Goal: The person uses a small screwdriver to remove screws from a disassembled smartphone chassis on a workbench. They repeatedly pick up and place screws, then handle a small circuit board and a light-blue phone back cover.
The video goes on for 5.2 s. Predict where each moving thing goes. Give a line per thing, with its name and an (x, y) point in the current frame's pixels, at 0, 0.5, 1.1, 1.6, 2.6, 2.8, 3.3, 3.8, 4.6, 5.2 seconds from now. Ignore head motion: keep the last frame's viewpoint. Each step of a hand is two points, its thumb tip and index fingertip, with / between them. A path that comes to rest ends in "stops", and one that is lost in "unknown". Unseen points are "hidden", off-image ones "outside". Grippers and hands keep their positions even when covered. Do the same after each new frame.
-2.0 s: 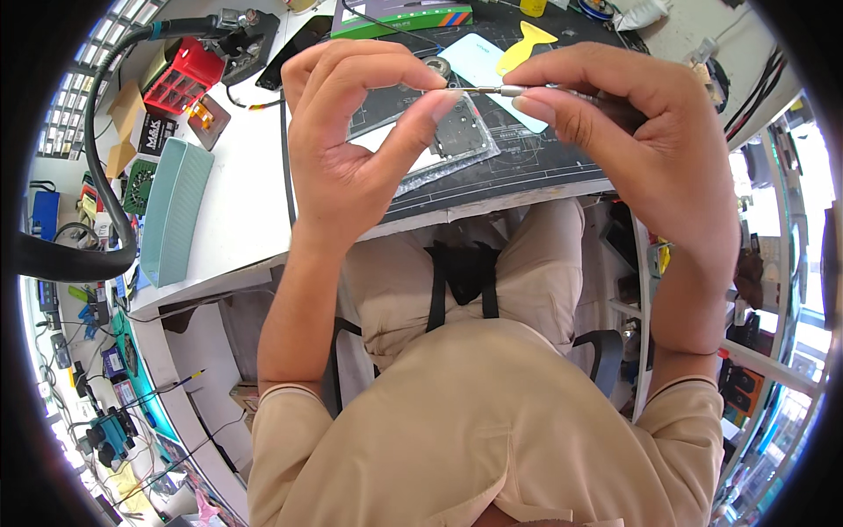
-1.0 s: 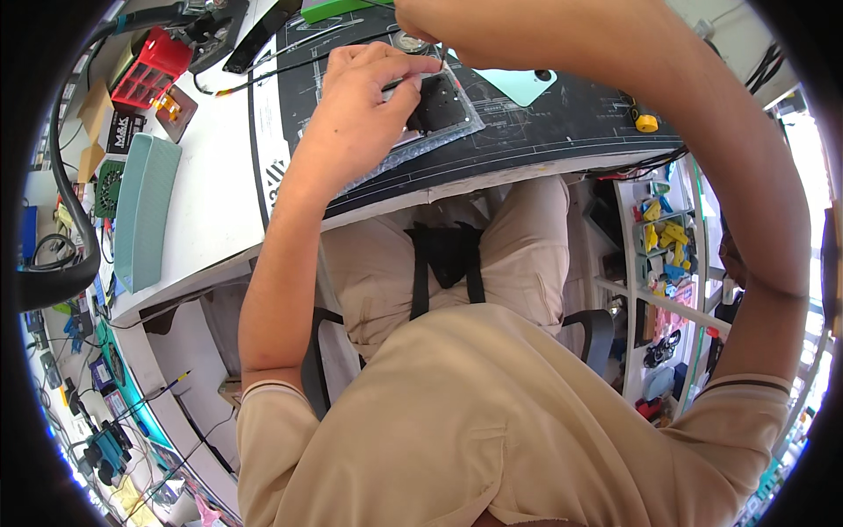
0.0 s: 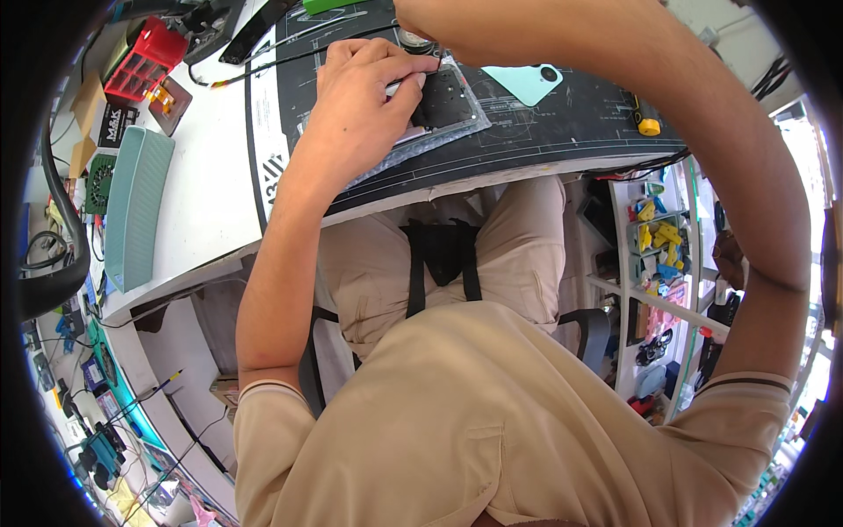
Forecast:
small silver precision screwdriver: (440, 53) hidden hidden hidden hidden (566, 9) (565, 42) (533, 45) (564, 31) (460, 51)
left hand: (412, 80)/(426, 68) (422, 103)/(411, 68) (451, 135)/(414, 72) (450, 135)/(417, 70) (405, 53)/(397, 42) (421, 53)/(406, 42) (418, 29)/(415, 28) (349, 36)/(379, 26) (446, 61)/(436, 48) (428, 78)/(440, 68)
right hand: (462, 38)/(461, 28) (446, 40)/(444, 30) (456, 28)/(457, 24) (462, 42)/(457, 35) outside (580, 13)/(578, 14) (568, 49)/(564, 42) (509, 60)/(507, 28) (564, 41)/(563, 25) (477, 43)/(479, 33)

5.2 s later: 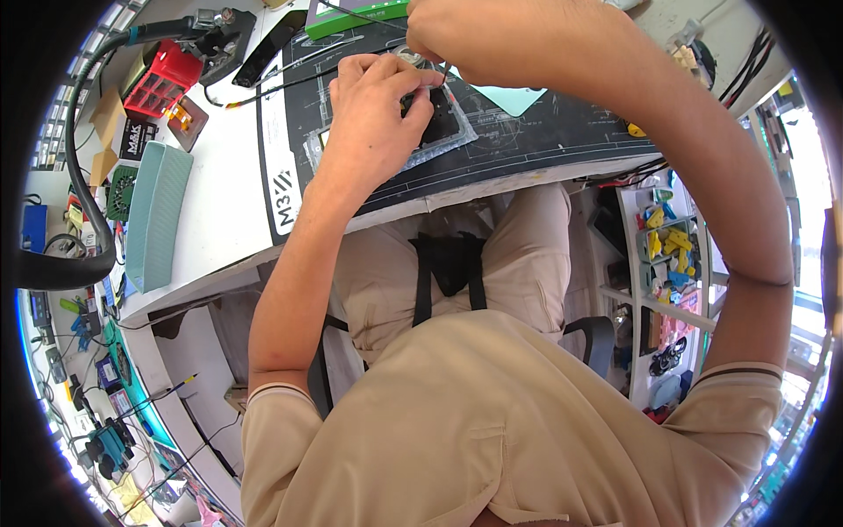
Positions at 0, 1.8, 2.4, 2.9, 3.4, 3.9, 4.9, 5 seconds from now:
small silver precision screwdriver: (447, 69) hidden hidden (520, 17) (547, 68) (510, 69) (447, 56) (438, 56)
left hand: (422, 96)/(433, 85) (448, 151)/(417, 95) (448, 147)/(421, 93) (402, 71)/(393, 67) (412, 63)/(399, 60) (399, 75)/(391, 76) (330, 84)/(334, 77) (349, 81)/(348, 72)
right hand: (461, 60)/(464, 51) (442, 62)/(440, 50) (456, 54)/(452, 45) (525, 26)/(530, 24) (553, 72)/(551, 71) (504, 75)/(505, 69) (388, 67)/(418, 49) (411, 50)/(440, 54)

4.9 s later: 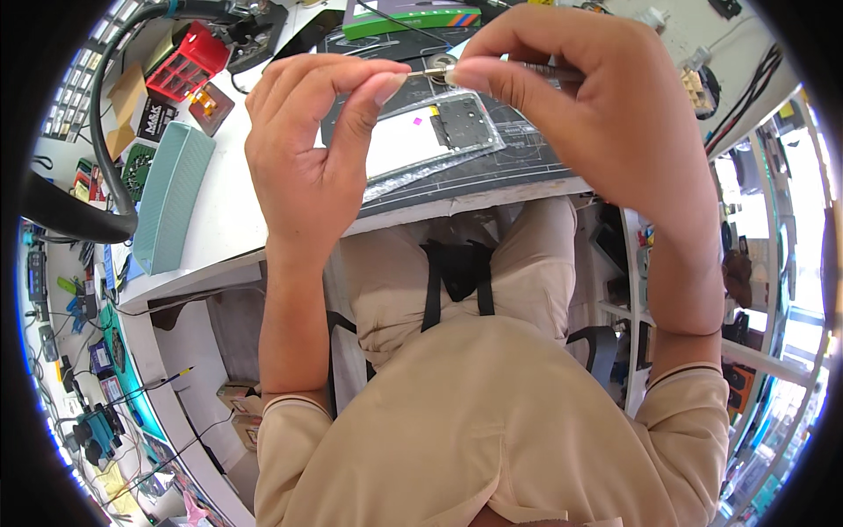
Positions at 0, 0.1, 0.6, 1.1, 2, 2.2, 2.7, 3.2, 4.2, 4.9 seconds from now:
small silver precision screwdriver: (514, 70) (506, 68) (506, 71) (453, 99) (449, 109) hidden hidden hidden hidden hidden
left hand: (392, 79)/(394, 74) (409, 79)/(407, 71) (445, 102)/(445, 98) (437, 118)/(437, 108) (425, 130)/(442, 117) (431, 135)/(439, 116) (455, 155)/(436, 108) (452, 152)/(437, 105) (454, 155)/(433, 104) (451, 154)/(436, 111)
right hand: (468, 70)/(485, 59) (490, 59)/(504, 66) (522, 76)/(518, 72) (500, 92)/(500, 77) (479, 99)/(476, 88) (474, 103)/(464, 93) (471, 92)/(462, 88) (477, 95)/(482, 83) (463, 100)/(456, 90) (468, 105)/(462, 97)

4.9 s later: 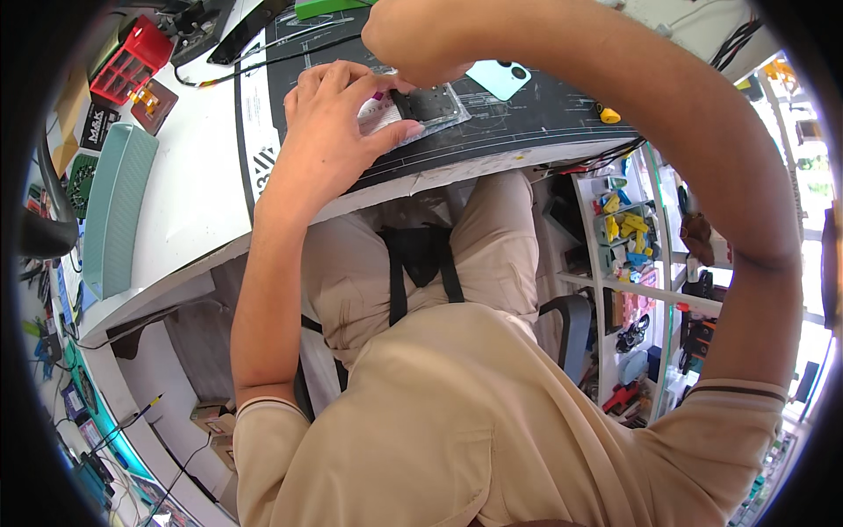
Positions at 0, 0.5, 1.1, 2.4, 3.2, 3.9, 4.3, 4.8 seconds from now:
small silver precision screwdriver: hidden outside (518, 95) (548, 31) (541, 39) (572, 67) (551, 94) (522, 56)
left hand: (410, 130)/(392, 87) (376, 78)/(368, 71) (401, 55)/(396, 41) outside outside (320, 69)/(331, 80) (430, 74)/(427, 68) (447, 56)/(440, 50)
right hand: (432, 75)/(423, 69) outside (508, 97)/(508, 89) (531, 34)/(530, 16) (555, 52)/(539, 31) (570, 74)/(566, 60) (534, 99)/(529, 78) (529, 69)/(519, 42)

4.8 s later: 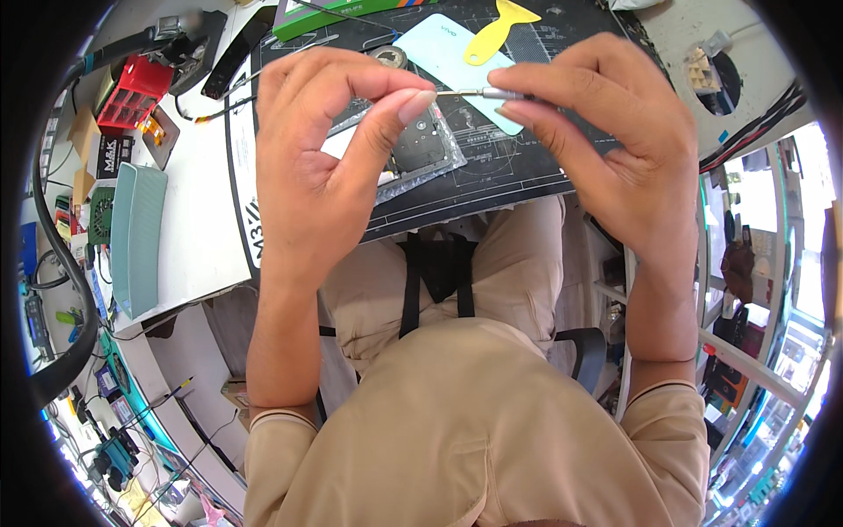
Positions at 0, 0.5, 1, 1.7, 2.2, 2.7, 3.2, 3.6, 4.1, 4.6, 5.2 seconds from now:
small silver precision screwdriver: (516, 95) (490, 78) (439, 100) (433, 105) (431, 106) hidden hidden hidden hidden (458, 21) (546, 106)
left hand: (416, 102)/(408, 92) (391, 96)/(387, 88) (421, 122)/(408, 110) (405, 128)/(428, 114) (407, 127)/(426, 111) (428, 168)/(404, 112) (431, 162)/(408, 106) (433, 160)/(407, 103) (432, 162)/(409, 106) (395, 134)/(379, 98) (359, 100)/(364, 77)
right hand: (529, 110)/(509, 77) (491, 86)/(497, 64) (502, 107)/(515, 102) (465, 95)/(465, 85) (461, 95)/(463, 83) (455, 89)/(450, 72) (456, 86)/(450, 64) (452, 78)/(459, 65) (446, 87)/(449, 72) (455, 17)/(479, 3) (545, 109)/(536, 95)

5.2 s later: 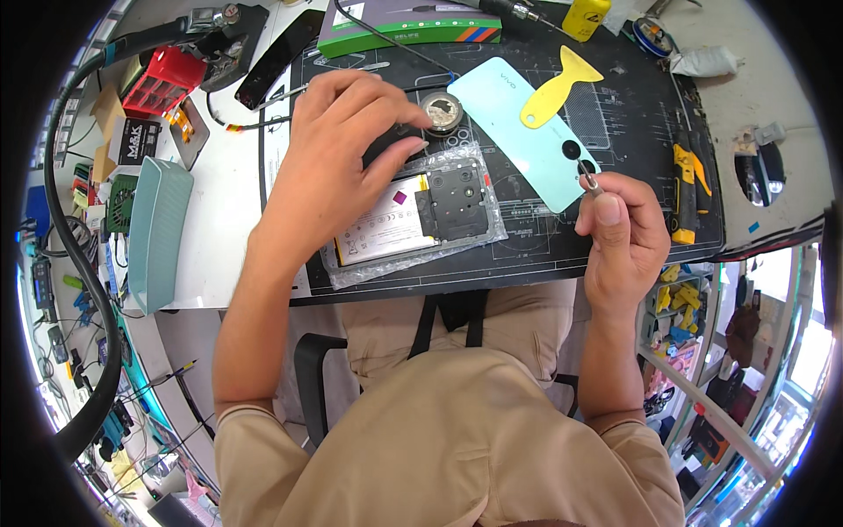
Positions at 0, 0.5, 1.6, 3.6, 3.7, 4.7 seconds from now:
small silver precision screwdriver: (597, 192) (613, 190) (487, 214) (420, 205) (418, 201) hidden
left hand: (406, 145)/(415, 121) (403, 119)/(452, 76) (308, 189)/(349, 163) (369, 172)/(389, 133) (363, 167)/(383, 128) (369, 168)/(375, 147)
right hand: (595, 197)/(589, 177) (623, 197)/(606, 172) (484, 233)/(481, 191) (536, 191)/(536, 155) (530, 190)/(533, 153) (538, 206)/(544, 164)

